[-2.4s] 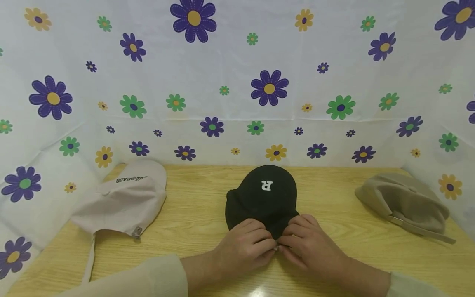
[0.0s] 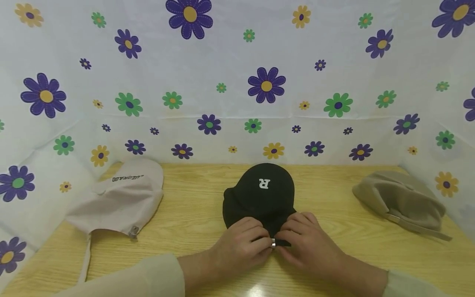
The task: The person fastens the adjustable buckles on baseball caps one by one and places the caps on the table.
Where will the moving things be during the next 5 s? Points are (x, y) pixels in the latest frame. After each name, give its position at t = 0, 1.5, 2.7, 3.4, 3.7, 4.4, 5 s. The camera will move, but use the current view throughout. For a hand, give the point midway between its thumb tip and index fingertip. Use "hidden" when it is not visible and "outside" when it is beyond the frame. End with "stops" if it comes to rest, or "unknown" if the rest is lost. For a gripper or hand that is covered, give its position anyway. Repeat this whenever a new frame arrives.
right hand: (267, 239) (271, 238) (266, 239) (267, 239) (268, 239) (270, 238) (276, 243)

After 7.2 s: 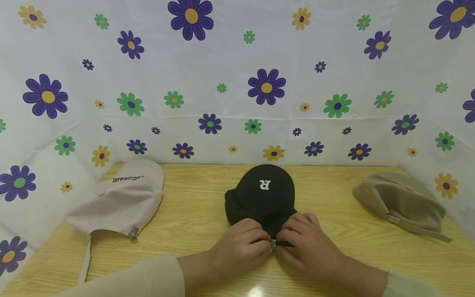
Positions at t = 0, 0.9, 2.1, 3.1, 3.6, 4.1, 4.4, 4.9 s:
black baseball cap with white R: (262, 200) (266, 187) (266, 194) stops
left hand: (263, 239) (269, 223) (268, 231) stops

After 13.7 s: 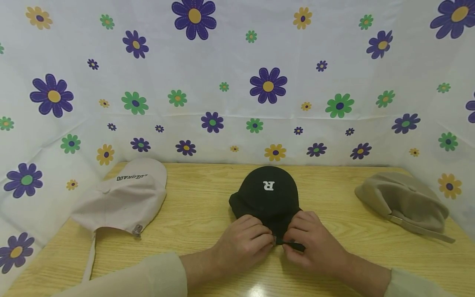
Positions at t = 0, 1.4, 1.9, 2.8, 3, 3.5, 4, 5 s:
left hand: (263, 235) (262, 232) (261, 230) (262, 230) (259, 230) (253, 228) (253, 230) (263, 232)

